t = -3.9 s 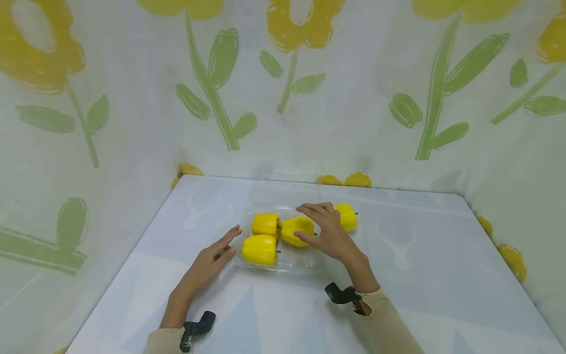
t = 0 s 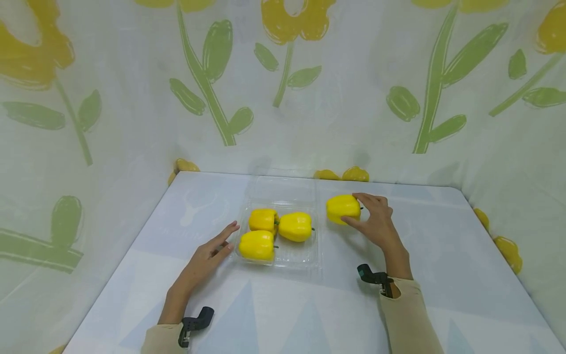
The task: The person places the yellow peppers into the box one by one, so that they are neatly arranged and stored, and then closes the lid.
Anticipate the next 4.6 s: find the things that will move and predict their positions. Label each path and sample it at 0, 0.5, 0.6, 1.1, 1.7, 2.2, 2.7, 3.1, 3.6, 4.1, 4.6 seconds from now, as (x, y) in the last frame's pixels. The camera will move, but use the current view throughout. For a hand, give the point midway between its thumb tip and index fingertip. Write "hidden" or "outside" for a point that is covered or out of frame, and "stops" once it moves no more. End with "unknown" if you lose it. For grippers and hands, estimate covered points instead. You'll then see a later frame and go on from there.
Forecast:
yellow bell pepper: (343, 209) (344, 210) (345, 209) (343, 210) (336, 213) (330, 216) (322, 220) (317, 223) (311, 227) (302, 236) (299, 238)
right hand: (347, 208) (347, 208) (348, 208) (348, 209) (339, 212) (333, 216) (325, 219) (318, 223) (312, 227) (304, 233) (300, 237)

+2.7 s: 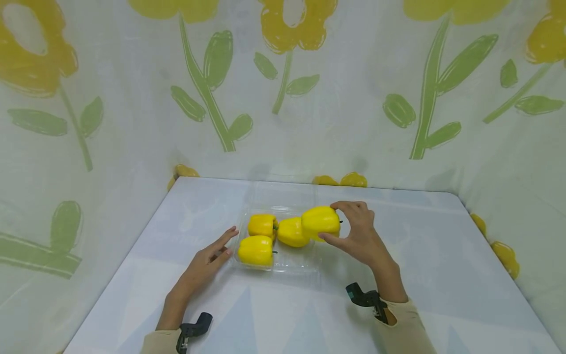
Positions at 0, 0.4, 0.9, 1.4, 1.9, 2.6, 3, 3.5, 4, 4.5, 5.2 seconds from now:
yellow bell pepper: (320, 223) (315, 226) (309, 230) (300, 239) (297, 241) (294, 246) (294, 249) stops
right hand: (323, 223) (317, 227) (311, 231) (302, 237) (299, 241) (296, 246) (296, 248) (297, 248) (298, 254) stops

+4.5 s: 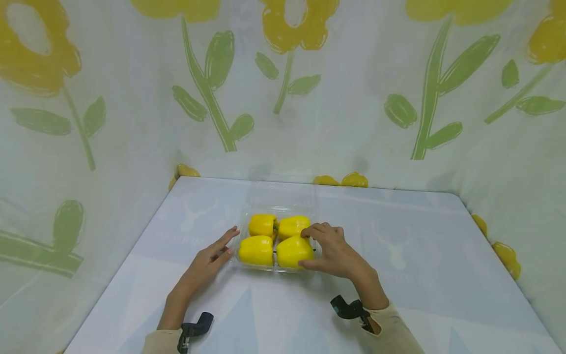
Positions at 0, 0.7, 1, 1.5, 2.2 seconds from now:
right hand: (298, 253) (299, 254) (298, 252) (316, 219) (324, 209)

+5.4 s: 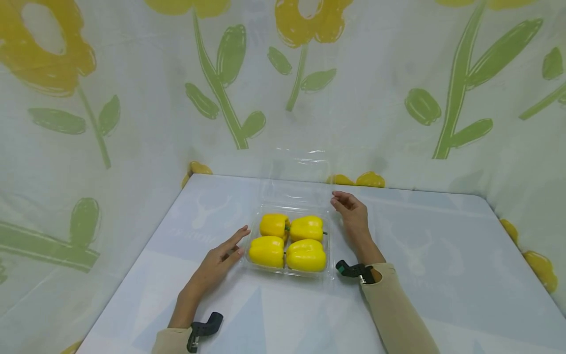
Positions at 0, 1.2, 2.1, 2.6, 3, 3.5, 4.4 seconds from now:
right hand: (332, 196) (333, 199) (333, 205) (333, 209) (333, 212) (335, 216) (334, 222)

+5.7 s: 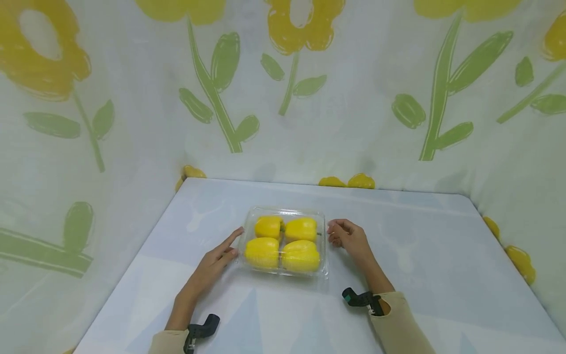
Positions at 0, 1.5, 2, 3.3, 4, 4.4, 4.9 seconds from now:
left hand: (237, 241) (237, 240) (236, 240) (236, 240) (236, 240) (232, 245) (234, 253)
right hand: (328, 224) (323, 269) (321, 279) (323, 259) stops

